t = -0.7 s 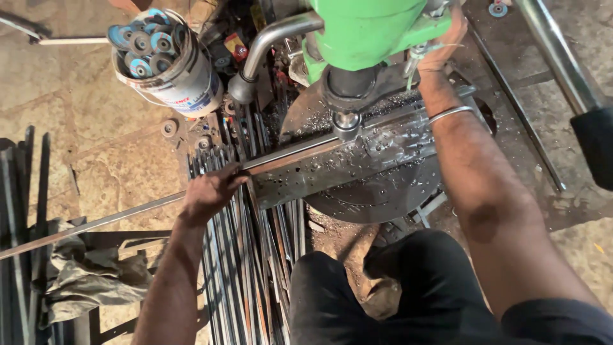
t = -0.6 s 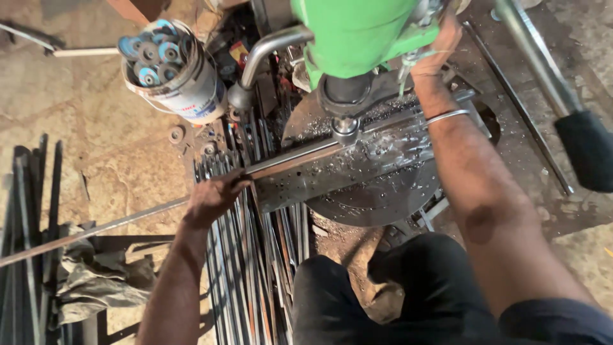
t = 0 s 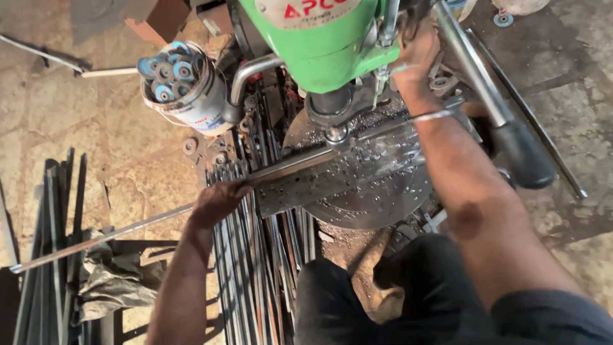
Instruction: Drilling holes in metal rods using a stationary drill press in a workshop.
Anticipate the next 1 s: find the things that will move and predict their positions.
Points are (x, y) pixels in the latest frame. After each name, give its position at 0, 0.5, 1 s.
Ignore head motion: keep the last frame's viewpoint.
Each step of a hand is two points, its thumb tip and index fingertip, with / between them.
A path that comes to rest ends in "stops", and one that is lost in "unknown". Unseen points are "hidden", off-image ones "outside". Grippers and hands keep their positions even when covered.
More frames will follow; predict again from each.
long square metal rod: (177, 210) (170, 209) (181, 196)
drill press feed lever with black grip: (491, 103) (493, 85) (490, 77)
left hand: (248, 191)/(242, 185) (247, 181)/(243, 191) (203, 195)/(196, 193)
right hand: (394, 27)/(406, 32) (477, 108)/(505, 72) (480, 93)/(493, 66)

